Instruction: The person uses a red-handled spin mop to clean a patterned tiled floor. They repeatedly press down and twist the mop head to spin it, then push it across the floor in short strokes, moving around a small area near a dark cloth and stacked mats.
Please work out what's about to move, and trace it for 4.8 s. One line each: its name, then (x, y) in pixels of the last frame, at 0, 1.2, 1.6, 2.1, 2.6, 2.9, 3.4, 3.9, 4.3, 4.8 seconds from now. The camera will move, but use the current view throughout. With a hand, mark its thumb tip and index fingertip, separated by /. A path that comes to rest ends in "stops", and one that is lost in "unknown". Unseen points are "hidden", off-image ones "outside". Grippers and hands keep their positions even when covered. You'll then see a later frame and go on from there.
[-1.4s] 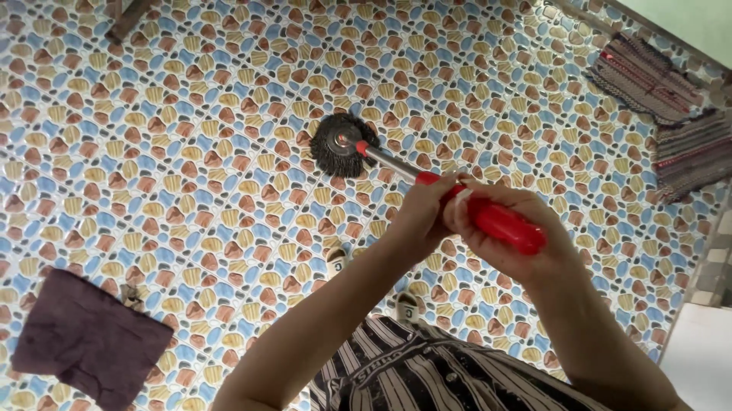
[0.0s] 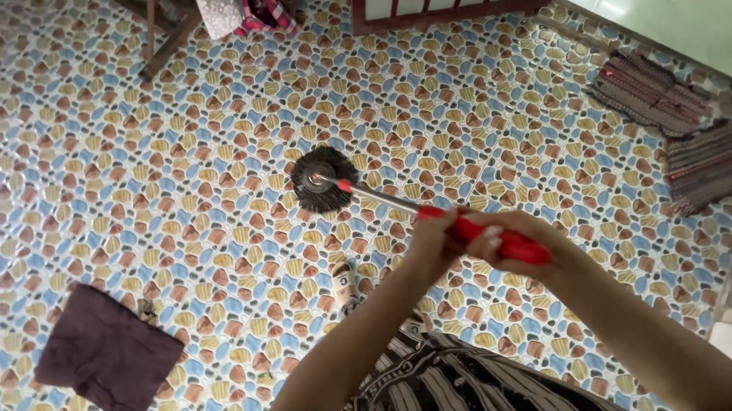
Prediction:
red-handled spin mop: (384, 199) (442, 230) (397, 196) (329, 122) (409, 212) (404, 215) (340, 106) (400, 189) (399, 178) (378, 125)
left hand: (450, 202)/(448, 213) (558, 264)/(551, 271) (465, 200)/(465, 208) (379, 134)/(363, 138) (482, 210)/(479, 217) (460, 220)/(441, 206) (372, 111)/(378, 121) (443, 198)/(448, 209) (421, 184)/(424, 194) (407, 161)/(406, 175)
right hand: (473, 219)/(460, 210) (599, 285)/(562, 276) (491, 216)/(480, 212) (385, 151)/(399, 143) (514, 243)/(484, 224) (496, 253)/(468, 228) (382, 136)/(382, 127) (456, 229)/(461, 216) (426, 207)/(420, 199) (405, 173)/(415, 163)

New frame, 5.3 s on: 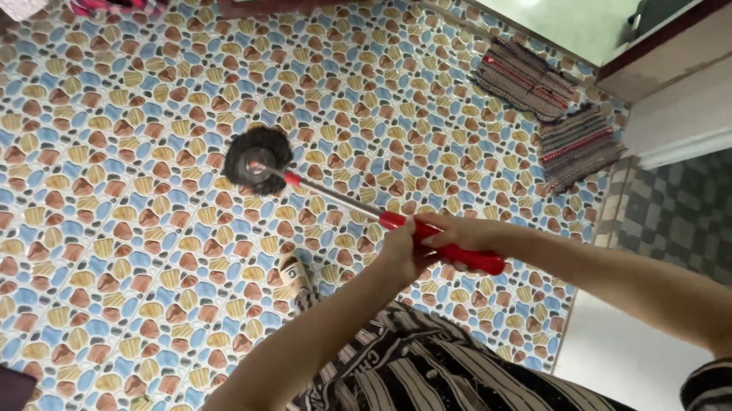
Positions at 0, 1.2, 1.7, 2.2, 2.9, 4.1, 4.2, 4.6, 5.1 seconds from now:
red-handled spin mop: (340, 199) (263, 225) (175, 181) (239, 220) (76, 228) (181, 218) (169, 213) (239, 255) (234, 269)
left hand: (405, 214)/(416, 226) (317, 226)/(328, 233) (218, 189)/(230, 196) (311, 213)/(330, 211) (137, 221)/(152, 225) (213, 203)/(224, 209) (200, 202)/(211, 209) (297, 238)/(315, 243) (302, 242)/(313, 239)
right hand: (425, 242)/(413, 224) (338, 244)/(336, 226) (235, 204)/(241, 188) (329, 222)/(325, 212) (134, 233)/(146, 227) (209, 219)/(213, 215) (197, 223)/(202, 218) (312, 256)/(298, 245) (309, 266)/(287, 255)

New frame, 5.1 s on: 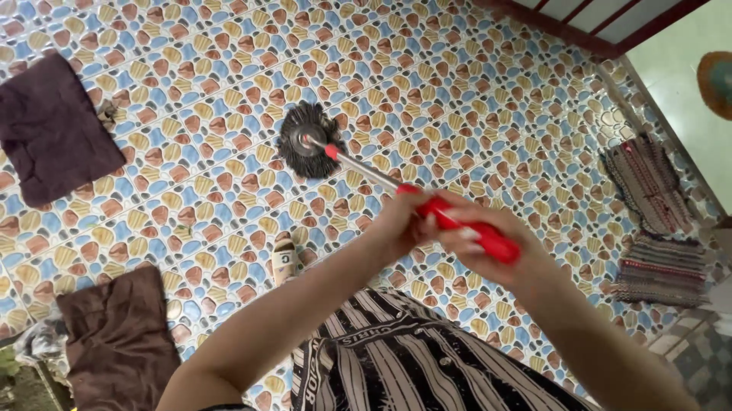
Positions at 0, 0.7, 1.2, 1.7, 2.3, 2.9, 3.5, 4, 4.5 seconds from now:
red-handled spin mop: (367, 171) (363, 139) (424, 180) (383, 52) (407, 123) (471, 210) (419, 63) (411, 95) (439, 154)
left hand: (425, 189)/(431, 193) (418, 191)/(403, 187) (476, 239)/(444, 233) (401, 94)/(391, 99) (435, 179)/(420, 180) (508, 260)/(493, 269) (439, 104)/(430, 111) (434, 143)/(413, 139) (460, 188)/(449, 194)
right hand: (451, 209)/(433, 188) (418, 193)/(417, 190) (496, 265)/(489, 257) (411, 94)/(412, 101) (450, 193)/(451, 194) (526, 286)/(516, 276) (449, 117)/(448, 124) (441, 155)/(442, 161) (492, 195)/(480, 192)

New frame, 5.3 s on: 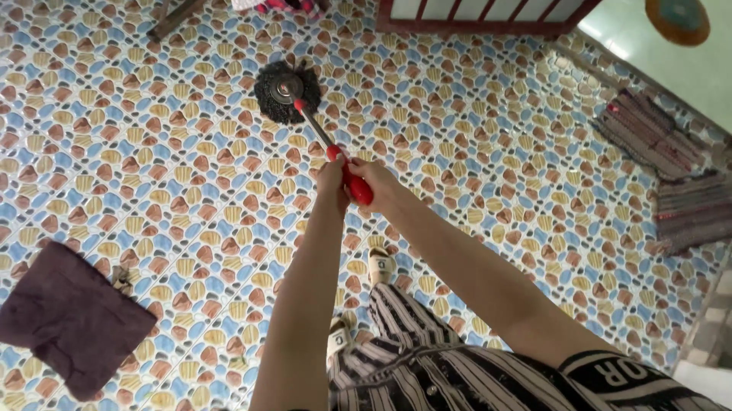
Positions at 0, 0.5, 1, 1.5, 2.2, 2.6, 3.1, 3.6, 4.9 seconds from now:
red-handled spin mop: (317, 128) (371, 233) (326, 176) (320, 162) (364, 216) (261, 140) (309, 206) (309, 231) (333, 199)
left hand: (356, 150)/(351, 159) (402, 240)/(415, 254) (359, 197)/(367, 207) (352, 199)/(358, 212) (428, 228)/(429, 231) (289, 153)/(294, 160) (351, 222)/(358, 234) (353, 226)/(369, 239) (405, 218)/(416, 226)
right hand: (363, 161)/(366, 161) (433, 260)/(410, 248) (375, 211)/(375, 208) (360, 214)/(362, 206) (451, 244)/(436, 231) (302, 169)/(307, 163) (365, 243)/(364, 233) (380, 239)/(367, 232) (416, 237)/(404, 225)

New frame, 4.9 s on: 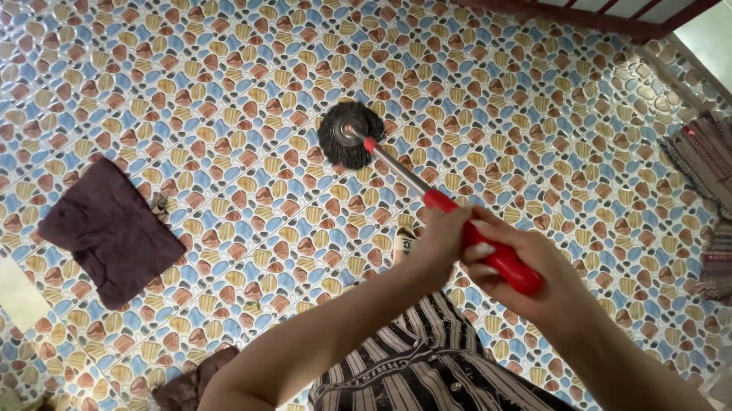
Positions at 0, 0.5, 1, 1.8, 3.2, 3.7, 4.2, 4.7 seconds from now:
red-handled spin mop: (399, 170) (348, 89) (418, 152) (390, 68) (426, 101) (433, 140) (434, 232) (329, 145)
left hand: (468, 205)/(476, 216) (372, 126)/(362, 131) (484, 189)/(457, 184) (435, 97)/(428, 106) (449, 129)/(438, 140) (468, 197)/(450, 208) (501, 296)/(501, 308) (361, 191)/(364, 206)
right hand: (483, 224)/(469, 211) (373, 142)/(376, 133) (481, 206)/(487, 199) (422, 109)/(426, 108) (443, 141)/(452, 144) (474, 205)/(473, 216) (528, 310)/(506, 308) (374, 198)/(374, 193)

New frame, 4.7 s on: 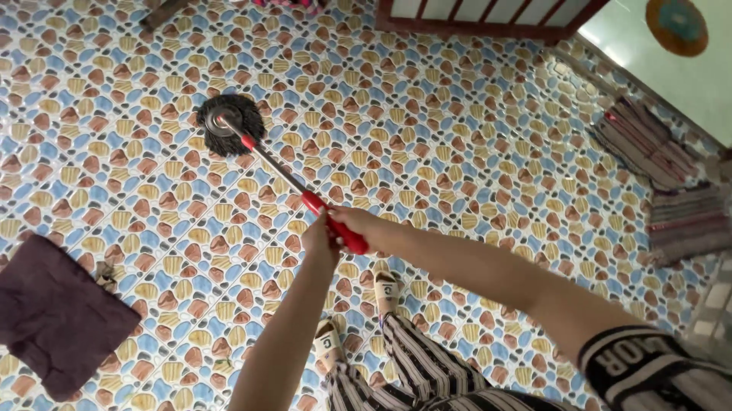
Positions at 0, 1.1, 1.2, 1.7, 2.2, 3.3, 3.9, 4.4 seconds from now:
red-handled spin mop: (279, 171) (305, 191) (278, 175) (278, 192) (338, 215) (296, 229) (353, 200) (285, 123)
left hand: (320, 209)/(326, 223) (337, 208)/(359, 218) (306, 194)/(324, 202) (328, 219)/(324, 235) (428, 205)/(440, 214) (377, 230)/(369, 239) (435, 211)/(427, 221) (327, 143)/(321, 147)
right hand: (331, 212)/(333, 208) (368, 218)/(362, 219) (329, 204)/(328, 206) (336, 233)/(337, 228) (468, 198)/(452, 210) (391, 234)/(381, 232) (467, 215)/(452, 221) (338, 151)/(336, 157)

